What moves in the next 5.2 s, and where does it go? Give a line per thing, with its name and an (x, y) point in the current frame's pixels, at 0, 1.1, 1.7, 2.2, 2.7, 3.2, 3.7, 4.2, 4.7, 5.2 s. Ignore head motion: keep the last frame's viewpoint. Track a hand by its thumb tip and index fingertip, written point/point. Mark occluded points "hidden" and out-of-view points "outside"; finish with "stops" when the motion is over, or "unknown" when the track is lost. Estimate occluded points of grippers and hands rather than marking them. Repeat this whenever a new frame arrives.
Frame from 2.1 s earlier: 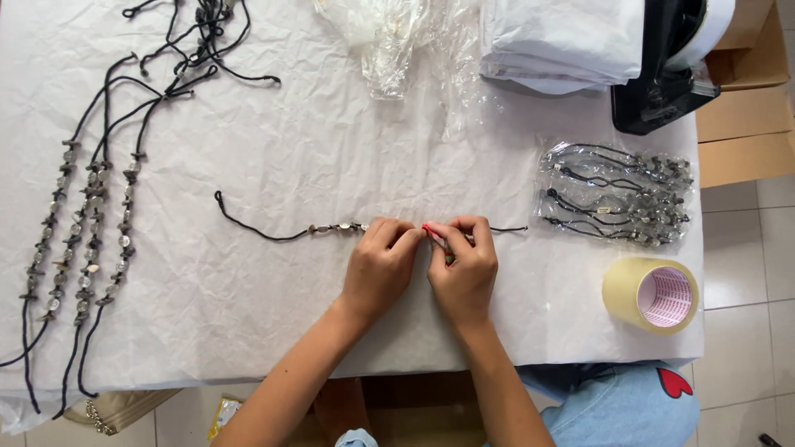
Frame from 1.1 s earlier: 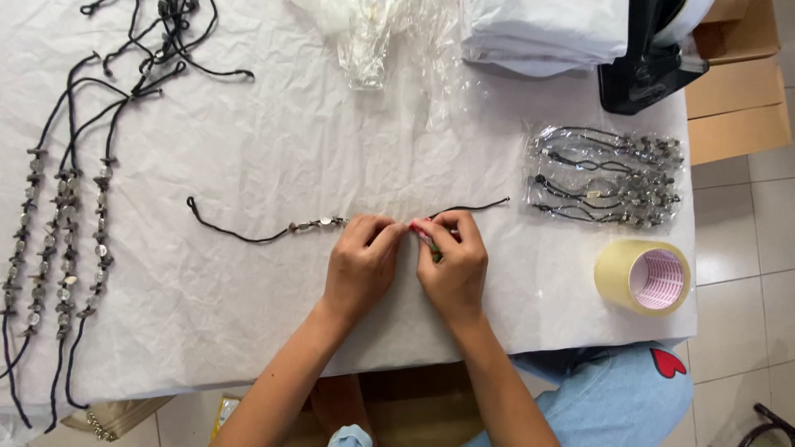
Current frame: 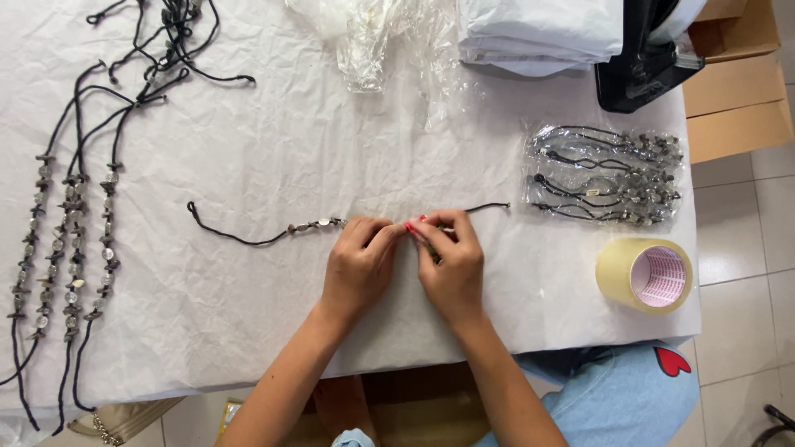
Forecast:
black cord bracelet with silver beads: (342, 223) (332, 218) (334, 219) (331, 219) (331, 216) (327, 214) stops
red and green patterned cloth: (420, 233) (461, 221) (502, 210) (518, 207) (412, 238) (452, 222) (456, 219) (458, 221) (472, 215) (488, 215)
left hand: (397, 231)/(404, 232) (390, 227)/(383, 231) (388, 227)/(386, 231) (392, 228)/(390, 223) (391, 226)/(394, 233) (389, 222)/(390, 226) (388, 221)/(389, 222) (388, 222)/(390, 223) stops
right hand: (420, 233)/(416, 223) (451, 215)/(457, 217) (501, 199)/(501, 203) (527, 203)/(522, 197) (407, 231)/(404, 229) (446, 213)/(450, 217) (443, 210)/(453, 213) (441, 209)/(458, 217) (455, 203)/(468, 216) (476, 209)/(479, 193)

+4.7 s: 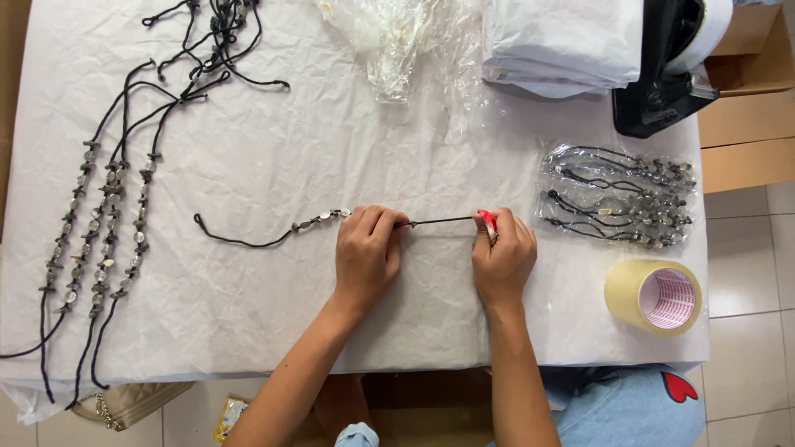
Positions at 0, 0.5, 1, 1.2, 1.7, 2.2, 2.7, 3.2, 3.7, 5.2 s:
red and green patterned cloth: (488, 225) (504, 225) (449, 231) (480, 224) (500, 227) (514, 232) (499, 229) (530, 226) (423, 232) (423, 235)
right hand: (473, 212)/(484, 226) (494, 218)/(497, 203) (441, 223)/(447, 232) (472, 215)/(471, 224) (499, 211)/(487, 231) (515, 211)/(494, 236) (494, 208)/(506, 210) (514, 208)/(527, 206) (427, 247)/(415, 214) (427, 256)/(415, 217)

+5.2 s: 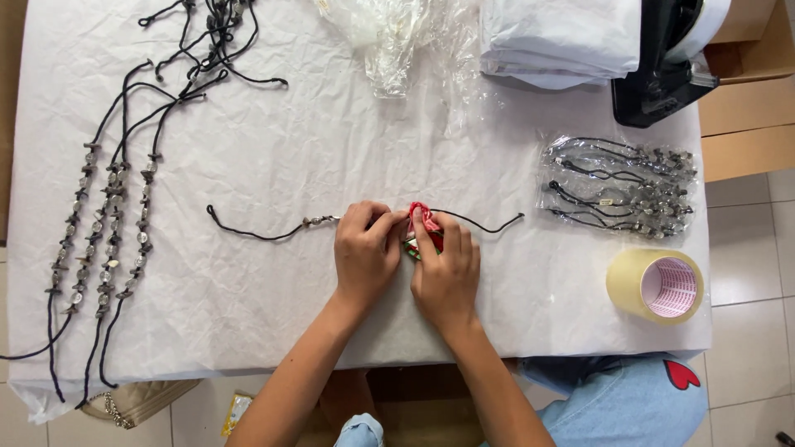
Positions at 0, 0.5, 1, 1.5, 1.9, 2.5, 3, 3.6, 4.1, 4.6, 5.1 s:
black cord bracelet with silver beads: (340, 219) (342, 219) (343, 220) (345, 222) (347, 222) (345, 222) (336, 225) (335, 231) (334, 232) stops
left hand: (402, 217)/(402, 218) (400, 224)/(401, 212) (403, 227)/(399, 223) (404, 227)/(403, 223) (406, 227)/(406, 224) (399, 227)/(403, 222) (399, 229)/(403, 221) (403, 229)/(399, 229) (398, 232)/(398, 227) stops
right hand: (427, 252)/(414, 213) (434, 241)/(427, 206) (413, 227)/(423, 225) (421, 225)/(419, 226) (432, 216)/(429, 216) (415, 227)/(417, 225) (417, 229)/(428, 232) (426, 223)/(432, 224) (422, 226)/(424, 213) (416, 231)/(424, 229) (430, 227)/(433, 211)

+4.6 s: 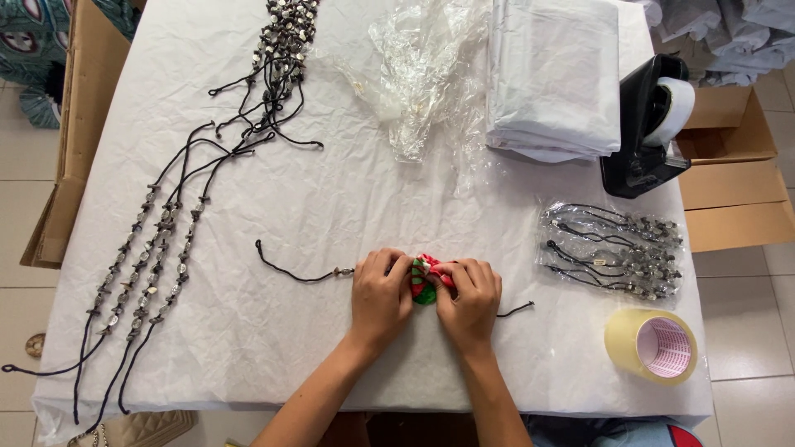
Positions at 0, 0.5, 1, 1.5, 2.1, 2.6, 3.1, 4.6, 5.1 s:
red and green patterned cloth: (427, 277) (441, 271) (424, 276) (428, 278) (421, 280) (433, 287) (455, 278) (439, 275) (431, 280)
left hand: (408, 277)/(413, 268) (408, 272)/(410, 269) (405, 279)/(420, 269) (412, 279)/(421, 272) (414, 273)/(415, 267) (422, 278)/(422, 269) stops
right hand: (428, 275)/(436, 274) (442, 271)/(445, 257) (433, 276)/(436, 271) (443, 273)/(440, 273) (437, 283)/(424, 252) (432, 280)/(433, 277) (463, 269)/(463, 262) (447, 270)/(452, 282) (437, 281)/(428, 259)

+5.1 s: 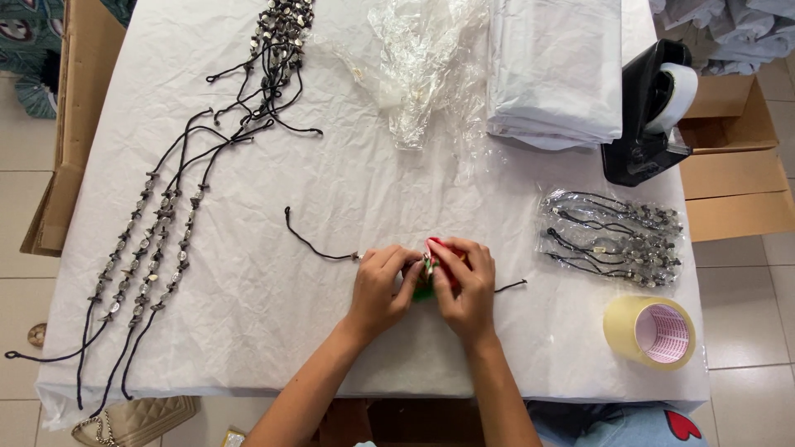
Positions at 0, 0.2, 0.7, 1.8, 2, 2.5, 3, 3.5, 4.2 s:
left hand: (423, 263)/(423, 262) (425, 266)/(427, 263) (423, 264)/(423, 262) (425, 265)/(426, 262) (425, 266)/(426, 262) (424, 265)/(426, 261) (417, 269)/(420, 263) (423, 280)/(420, 272) (423, 273)/(418, 272)
right hand: (437, 268)/(428, 246) (428, 266)/(434, 266) (448, 264)/(430, 257) (438, 266)/(434, 263) (442, 266)/(435, 267) (458, 263)/(450, 267) (438, 256)/(447, 271) (443, 255)/(444, 262) (428, 267)/(425, 268)

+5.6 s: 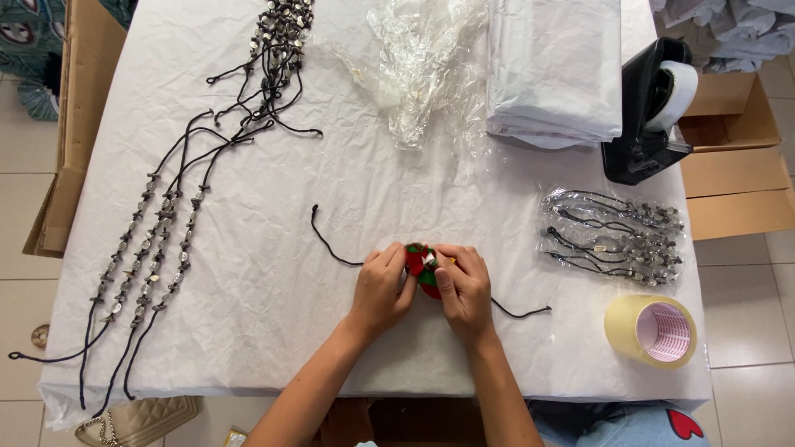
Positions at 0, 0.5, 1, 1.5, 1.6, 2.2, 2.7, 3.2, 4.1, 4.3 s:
red and green patterned cloth: (424, 268) (427, 272) (431, 272) (434, 272) (435, 272) (432, 263) (435, 269) (437, 266) (436, 273) (440, 267)
left hand: (417, 268)/(413, 268) (418, 271)/(424, 261) (423, 271)/(424, 267) (423, 271)/(423, 267) (422, 269)/(424, 267) (422, 266)/(425, 261) (424, 266)/(430, 260) (425, 266)/(433, 259) (416, 256)/(421, 251) (419, 256)/(417, 249)
right hand: (440, 265)/(426, 252) (430, 266)/(433, 265) (436, 258)/(437, 275) (441, 262)/(442, 264) (443, 261)/(444, 262) (434, 260)/(430, 250) (433, 263)/(439, 264) (446, 256)/(439, 255) (426, 262)/(442, 274) (445, 252)/(449, 267)

